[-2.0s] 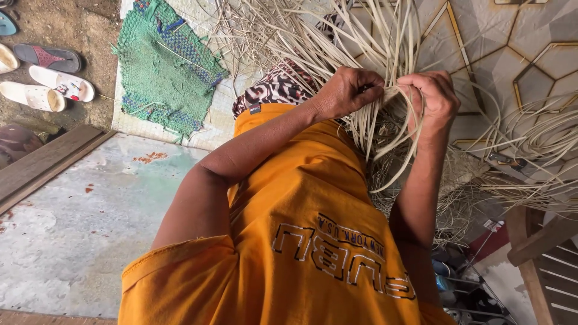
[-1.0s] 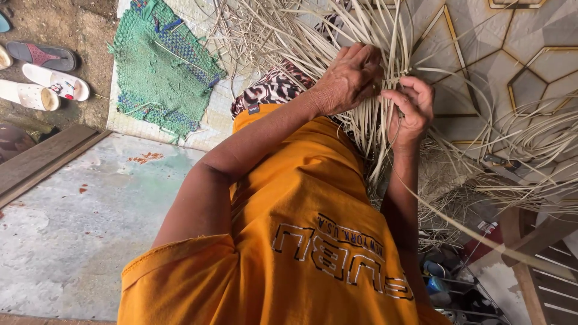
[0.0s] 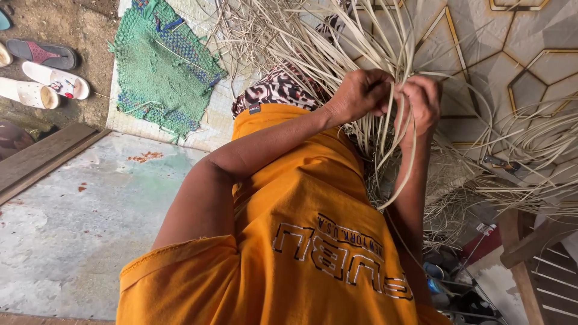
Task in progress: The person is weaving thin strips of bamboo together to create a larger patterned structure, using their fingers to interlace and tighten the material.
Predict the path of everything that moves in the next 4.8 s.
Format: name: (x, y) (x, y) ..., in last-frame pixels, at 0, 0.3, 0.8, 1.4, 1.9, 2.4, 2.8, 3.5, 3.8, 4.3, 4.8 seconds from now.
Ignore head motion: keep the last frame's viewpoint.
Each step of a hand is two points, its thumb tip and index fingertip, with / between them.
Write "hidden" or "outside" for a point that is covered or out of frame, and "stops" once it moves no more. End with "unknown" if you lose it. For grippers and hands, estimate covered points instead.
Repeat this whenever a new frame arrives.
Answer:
bunch of partly woven bamboo strips: (395, 83) (395, 82) (396, 85) (400, 89) (400, 90) (399, 94) (397, 95) (402, 98) (402, 101) (402, 98) (404, 97)
left hand: (384, 85)/(392, 88) (387, 94)/(392, 92) (389, 90)/(391, 97) (399, 98)/(396, 103) (393, 101)/(398, 100) (392, 104)/(400, 99) (392, 106)/(396, 106) (400, 99)/(391, 112) (399, 110)/(394, 120) (399, 111)/(399, 112) (400, 111)/(391, 117)
right hand: (395, 84)/(394, 87) (400, 81)/(398, 84) (397, 93)/(399, 93) (412, 85)/(413, 85) (405, 89)/(411, 89) (404, 96)/(408, 89) (404, 92)/(409, 93) (411, 98)/(409, 97) (412, 75)/(411, 76) (408, 109)/(411, 97) (411, 99)/(413, 96)

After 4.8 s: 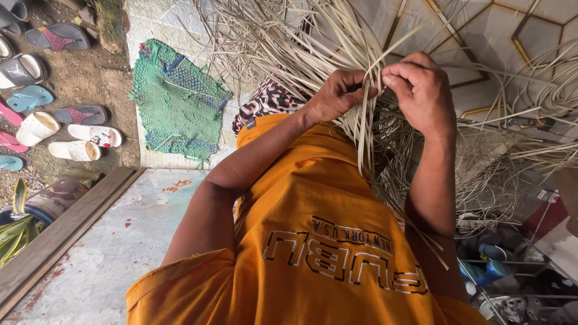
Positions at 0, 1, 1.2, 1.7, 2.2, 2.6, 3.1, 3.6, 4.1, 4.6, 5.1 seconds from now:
bunch of partly woven bamboo strips: (376, 78) (372, 81) (372, 79) (370, 89) (372, 84) (388, 79) (397, 81) (399, 80) (397, 70) (405, 67) (398, 73)
left hand: (374, 94)/(367, 102) (370, 94)/(365, 101) (370, 93)/(370, 98) (367, 85)/(368, 93) (374, 94)/(367, 99) (380, 100)/(387, 94) (392, 94)/(385, 94) (391, 91)/(375, 97) (385, 77)/(381, 83) (395, 77)/(386, 85) (395, 76)/(382, 94)
right hand: (385, 77)/(386, 74) (378, 85)/(385, 83) (381, 78)/(391, 76) (365, 104)/(371, 107) (389, 91)/(386, 91) (398, 86)/(401, 68) (398, 97)/(425, 92) (401, 91)/(412, 92) (404, 84)/(406, 85) (428, 74)/(440, 68) (412, 75)/(408, 71)

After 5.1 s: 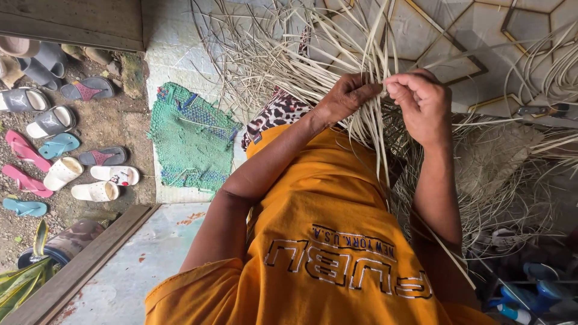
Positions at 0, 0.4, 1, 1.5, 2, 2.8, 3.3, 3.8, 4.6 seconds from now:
left hand: (377, 86)/(368, 103) (385, 102)/(376, 109) (382, 104)/(380, 111) (380, 105)/(378, 110) (380, 88)/(361, 100) (380, 91)/(374, 95) (382, 95)/(372, 94) (383, 103)/(374, 104) (367, 96)/(363, 101)
right hand: (392, 83)/(388, 80) (382, 86)/(383, 79) (389, 80)/(393, 90) (383, 82)/(388, 82) (385, 136)/(382, 134) (390, 85)/(387, 78) (389, 89)/(385, 83) (378, 94)/(380, 91) (314, 142)/(315, 145)

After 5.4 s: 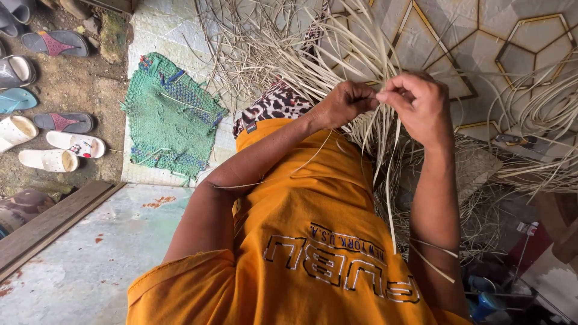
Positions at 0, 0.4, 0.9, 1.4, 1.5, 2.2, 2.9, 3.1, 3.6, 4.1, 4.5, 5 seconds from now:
bunch of partly woven bamboo strips: (381, 92) (387, 92) (386, 89) (390, 89) (389, 89) (390, 88) (396, 97) (395, 97) (397, 96) (398, 98) (396, 97) (392, 100)
left hand: (374, 107)/(378, 110) (373, 96)/(380, 96) (376, 96)/(379, 90) (380, 92)/(379, 96) (378, 89)/(382, 87) (376, 86)/(384, 86) (384, 99)/(384, 112) (387, 103)/(385, 114) (390, 103)/(392, 113) (391, 113)/(395, 118) (389, 103)/(388, 111) (387, 111)/(382, 119)
right hand: (383, 92)/(386, 91) (383, 118)/(385, 118) (378, 117)/(384, 114) (380, 115)/(383, 114) (381, 114)/(383, 113) (378, 115)/(381, 112) (396, 113)/(414, 93) (398, 108)/(395, 99) (397, 105)/(394, 104) (398, 101)/(404, 94) (399, 110)/(396, 111) (393, 106)/(400, 101)

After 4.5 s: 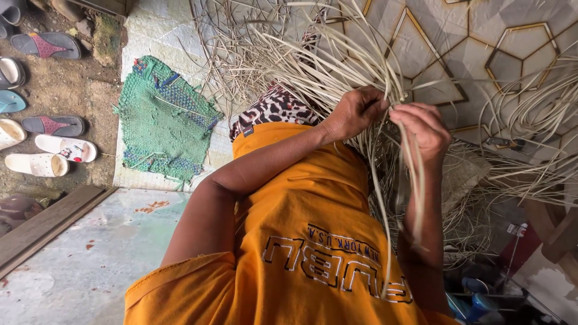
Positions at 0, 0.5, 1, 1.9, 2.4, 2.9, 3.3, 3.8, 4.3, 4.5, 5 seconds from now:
bunch of partly woven bamboo strips: (392, 99) (389, 102) (387, 99) (386, 103) (381, 99) (384, 103) (382, 106) (383, 106) (390, 104) (391, 109) (396, 106)
left hand: (386, 104)/(385, 113) (384, 112)/(379, 121) (382, 103)/(379, 118) (383, 113)/(382, 120) (377, 103)/(377, 113) (381, 116)/(371, 124) (380, 118)/(370, 129) (381, 119)/(368, 132) (388, 108)/(372, 123) (400, 106)/(377, 124) (388, 104)/(375, 111)
right hand: (395, 112)/(392, 113) (390, 107)/(397, 103) (389, 108)/(388, 114) (391, 106)/(395, 106) (384, 112)/(383, 112) (394, 99)/(398, 98) (391, 102)/(390, 100) (388, 99)/(392, 99) (400, 121)/(401, 122) (399, 125)/(396, 127) (404, 142)/(375, 150)

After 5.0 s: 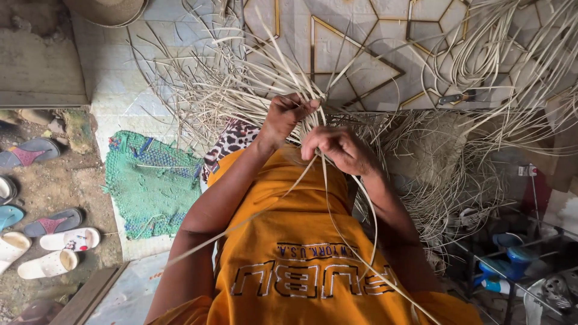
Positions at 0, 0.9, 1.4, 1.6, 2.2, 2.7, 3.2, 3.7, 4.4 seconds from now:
bunch of partly woven bamboo strips: (314, 108) (314, 98) (313, 98) (310, 99) (306, 98) (305, 99) (307, 96) (303, 98) (305, 107)
left hand: (314, 106)/(306, 116) (315, 105)/(317, 109) (317, 112)/(314, 103) (318, 109)/(312, 104) (315, 108)/(306, 108) (316, 107)/(306, 107) (313, 100)/(310, 99) (310, 95)/(307, 103) (293, 98)/(295, 106)
right hand: (320, 143)/(306, 156) (325, 98)/(322, 91) (322, 94)/(317, 89) (321, 94)/(319, 91) (317, 93)/(317, 88) (316, 90)/(316, 86) (317, 92)/(318, 89) (275, 154)/(271, 159) (300, 114)/(311, 136)

